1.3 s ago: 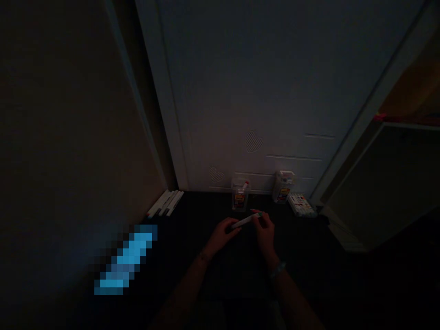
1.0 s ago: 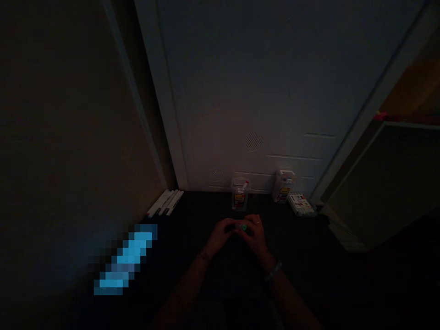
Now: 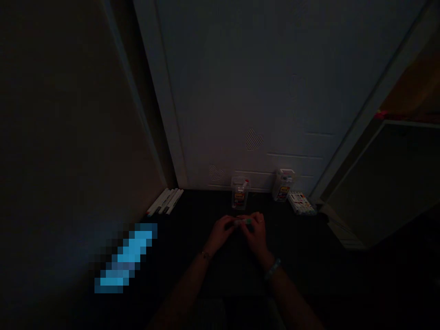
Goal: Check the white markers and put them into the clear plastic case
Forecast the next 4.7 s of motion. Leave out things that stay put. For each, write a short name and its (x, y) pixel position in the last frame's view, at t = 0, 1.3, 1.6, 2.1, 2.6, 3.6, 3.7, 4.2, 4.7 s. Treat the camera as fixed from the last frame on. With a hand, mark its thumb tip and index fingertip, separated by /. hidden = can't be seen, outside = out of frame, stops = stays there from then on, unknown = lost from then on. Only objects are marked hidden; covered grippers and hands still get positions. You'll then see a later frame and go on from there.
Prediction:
white marker with green end: (243, 222) (241, 214) (241, 213) (239, 213) stops
left hand: (238, 226)/(240, 221) (224, 213)/(225, 210) stops
right hand: (242, 223)/(241, 217) (260, 213)/(257, 213) stops

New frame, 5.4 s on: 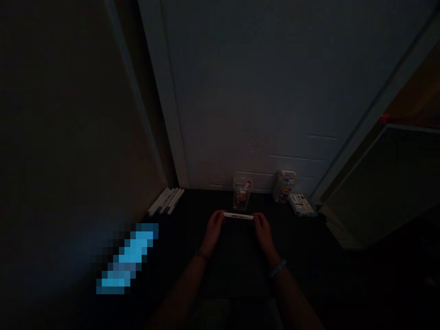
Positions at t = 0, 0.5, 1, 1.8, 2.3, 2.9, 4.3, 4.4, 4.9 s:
white marker with green end: (239, 215) (238, 216) (239, 216) (239, 216) (237, 216) (228, 220) (262, 171) (253, 176) (243, 189)
left hand: (224, 214)/(226, 213) (224, 214)/(227, 213) (224, 214)/(227, 213) (225, 214)/(227, 214) (225, 214)/(229, 214) (231, 217)/(236, 219) (243, 229)/(245, 234) stops
right hand: (256, 216)/(252, 217) (256, 216)/(252, 217) (256, 217)/(252, 217) (257, 216)/(253, 217) (254, 217)/(250, 217) (238, 231)/(236, 230) (275, 168)/(277, 162) (263, 170)/(264, 165) (244, 184)/(245, 182)

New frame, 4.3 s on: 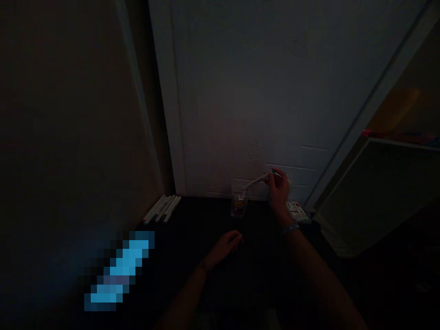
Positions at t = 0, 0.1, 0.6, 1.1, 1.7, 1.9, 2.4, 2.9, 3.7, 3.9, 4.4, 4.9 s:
white marker with green end: (260, 179) (251, 183) (241, 196) stops
white marker with purple end: (173, 209) (173, 209) (173, 209) (173, 209) (173, 209) (173, 209) (182, 209) (206, 205) (246, 219) (241, 220) stops
left hand: (242, 236)/(243, 242) (241, 236)/(243, 241) (242, 236)/(244, 242) (242, 237)/(244, 242) (210, 218)/(212, 215) (180, 212)/(178, 206) (183, 214)/(184, 207) (204, 212)/(206, 220) (231, 221)/(231, 223) (228, 219)/(229, 220) (219, 216)/(226, 217) (222, 217)/(226, 216)
right hand: (273, 175)/(274, 170) (262, 178)/(262, 173) (242, 191)/(243, 189) (257, 203)/(258, 194) (253, 222)/(250, 219) (253, 222)/(249, 219) (253, 222)/(250, 219) (252, 221)/(249, 218) (255, 218)/(249, 219) stops

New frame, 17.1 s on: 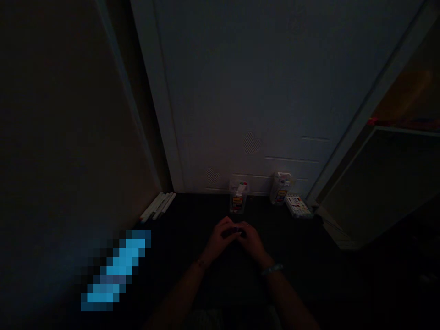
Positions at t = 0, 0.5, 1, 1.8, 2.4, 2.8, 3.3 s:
white marker with purple end: (237, 230) (240, 232) (240, 231) (250, 223) (240, 218) (226, 222) (239, 230)
left hand: (239, 233)/(240, 228) (241, 236)/(241, 231) (240, 234)/(240, 230) (237, 228)/(233, 213) (224, 215)/(227, 217) (215, 212)/(217, 208) (239, 233)/(241, 225)
right hand: (235, 235)/(233, 227) (238, 233)/(232, 227) (237, 234)/(232, 226) (238, 229)/(236, 224) (254, 217)/(247, 214) (232, 235)/(230, 228) (237, 233)/(232, 226)

